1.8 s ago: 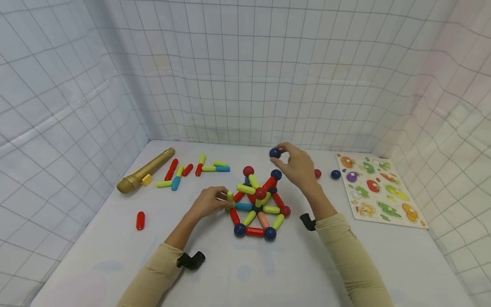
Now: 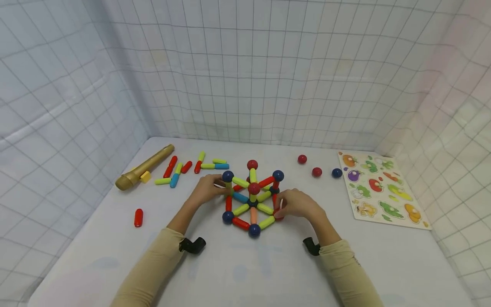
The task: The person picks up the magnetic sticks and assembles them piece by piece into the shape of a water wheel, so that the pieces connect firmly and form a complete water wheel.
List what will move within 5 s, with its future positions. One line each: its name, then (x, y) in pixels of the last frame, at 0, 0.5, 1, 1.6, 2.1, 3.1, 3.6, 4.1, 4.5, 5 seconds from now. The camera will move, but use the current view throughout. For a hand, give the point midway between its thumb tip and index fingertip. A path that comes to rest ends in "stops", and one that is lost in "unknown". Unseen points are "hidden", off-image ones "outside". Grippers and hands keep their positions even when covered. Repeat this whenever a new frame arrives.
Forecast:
red magnetic stick: (139, 217) (139, 217) (151, 211) (233, 187) (241, 190) stops
short light blue magnetic stick: (174, 181) (174, 181) (174, 181) (174, 181) (174, 181) (175, 179) (175, 179) (198, 191) (220, 203) (221, 202)
left hand: (223, 187) (168, 200) (150, 205) (226, 188) (236, 194) (169, 180) (165, 177) unknown

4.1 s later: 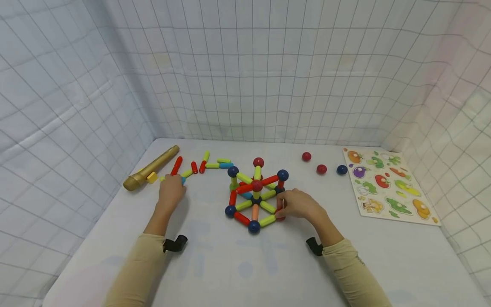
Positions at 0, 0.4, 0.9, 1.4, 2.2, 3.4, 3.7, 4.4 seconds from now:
short light blue magnetic stick: (202, 190) (224, 202) (225, 201) (228, 199) (228, 200) stops
red magnetic ball: (321, 169) (321, 169) (321, 169) (318, 167) (228, 190) (229, 194) stops
lime green magnetic stick: hidden (163, 182) (163, 182) (163, 182) (163, 182) (163, 182) (181, 180) (227, 175)
right hand: (270, 214) (270, 214) (277, 208) (308, 169) (219, 192) (268, 218) (273, 216) (273, 215)

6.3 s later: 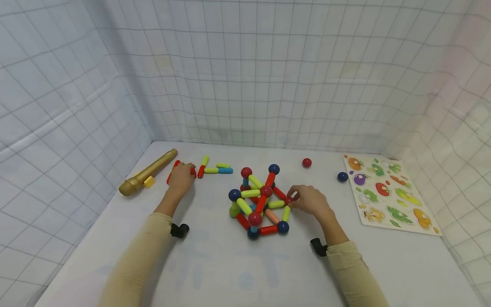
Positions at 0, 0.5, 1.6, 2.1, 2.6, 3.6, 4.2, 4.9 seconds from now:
dark blue magnetic ball: (235, 195) (234, 195) (234, 195) (237, 200) (257, 220) (256, 220) (256, 220) (262, 219)
red magnetic stick: (261, 205) (260, 205) (260, 205) (265, 205) (277, 201) stops
short light blue magnetic stick: (254, 229) (254, 229) (254, 229) (261, 230) (285, 222) (285, 221) (285, 221) (287, 217)
red magnetic ball: (255, 219) (254, 219) (254, 219) (263, 220) (290, 211) (290, 211) (290, 211) (292, 206)
lime green magnetic stick: (244, 206) (244, 206) (244, 206) (249, 209) (274, 216) (273, 215) (273, 215) (277, 213)
lime green magnetic stick: (193, 180) (202, 181) (241, 183) (240, 188) (245, 208) stops
light blue magnetic stick: (226, 171) (226, 171) (226, 171) (226, 171) (226, 171) (226, 176) (238, 185) (237, 187)
short lime green magnetic stick: (235, 205) (234, 205) (234, 205) (236, 211) (255, 230) (255, 230) (255, 230) (260, 229)
left hand: (187, 175) (198, 174) (233, 174) (230, 189) unknown
right hand: (280, 203) (280, 202) (279, 209) (274, 222) (276, 201) (276, 200) (276, 200) (279, 222)

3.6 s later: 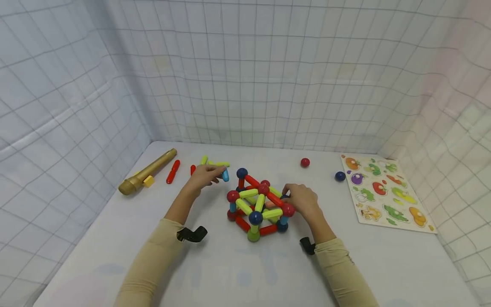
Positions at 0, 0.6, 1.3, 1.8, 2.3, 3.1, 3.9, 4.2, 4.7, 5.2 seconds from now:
magnetic stick water wheel structure: (259, 206) (259, 206) (260, 205) (257, 203) (260, 189) stops
dark blue magnetic ball: (255, 218) (255, 218) (261, 218) (278, 208) (277, 209) (274, 220) stops
red magnetic stick: (275, 200) (275, 200) (277, 197) (273, 184) (277, 181) (278, 209) stops
short light blue magnetic stick: (284, 220) (284, 220) (286, 215) hidden hidden (292, 198) stops
red magnetic ball: (288, 210) (288, 210) (290, 204) (288, 183) (292, 181) (293, 210) stops
lime green magnetic stick: (272, 213) (272, 213) (276, 212) (283, 195) (285, 195) (282, 216) stops
lime green magnetic stick: (244, 206) (244, 206) (246, 208) (261, 208) (261, 209) (260, 218) stops
light blue magnetic stick: (226, 175) (237, 184) (236, 186) (236, 197) (237, 194) (239, 213) stops
red magnetic stick: (200, 170) (200, 170) (200, 170) (200, 170) (200, 170) (200, 170) hidden hidden hidden (248, 181)
lime green magnetic stick: (204, 159) (204, 159) (204, 159) (204, 159) (204, 159) (204, 159) (204, 159) (204, 159) (204, 173) (204, 180)
short lime green magnetic stick: (254, 229) (254, 229) (259, 228) (276, 218) hidden hidden hidden hidden hidden hidden
left hand: (218, 171) (231, 180) (226, 186) (221, 195) (225, 180) (229, 174) (198, 167) (195, 166) (190, 176) (240, 181)
right hand: (275, 199) (275, 198) (278, 221) (278, 196) (279, 184) (279, 179) stops

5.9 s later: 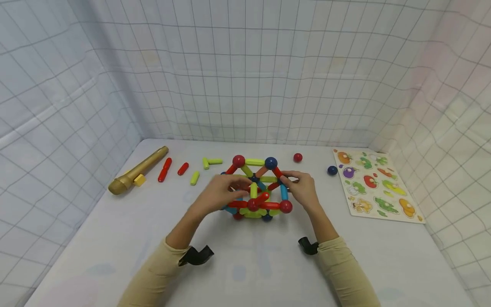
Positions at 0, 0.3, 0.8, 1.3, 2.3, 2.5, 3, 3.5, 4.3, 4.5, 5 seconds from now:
lime green magnetic stick: (195, 177) (195, 177) (194, 176) (234, 191) (244, 197) stops
dark blue magnetic ball: (332, 171) (332, 171) (332, 171) (332, 171) (332, 171) (332, 171) (332, 171) (332, 171) (327, 169) (323, 166) (272, 191)
left hand: (239, 186) (191, 166) (188, 176) (224, 189) (168, 163) (167, 166) (175, 169) (190, 167) (220, 172) stops
right hand: (273, 175) (273, 175) (273, 175) (273, 175) (273, 175) (273, 175) (273, 174) (273, 174) (316, 169) (307, 166) (260, 192)

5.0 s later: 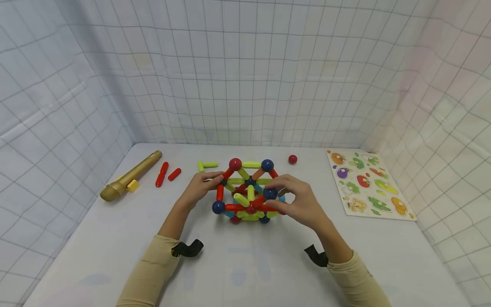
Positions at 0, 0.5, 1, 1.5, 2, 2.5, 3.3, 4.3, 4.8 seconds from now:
red magnetic stick: (174, 174) (174, 174) (174, 174) (174, 174) (174, 174) (174, 174) (174, 174) (182, 176) (216, 197)
red magnetic ball: (292, 159) (292, 159) (292, 159) (288, 163) (255, 162) (229, 191) stops
left hand: (216, 176) (216, 176) (216, 176) (216, 176) (216, 176) (216, 176) (216, 175) (176, 176) (210, 200)
right hand: (258, 195) (264, 181) (281, 156) (277, 164) (247, 163) (219, 197) (262, 164) (267, 177) (268, 177)

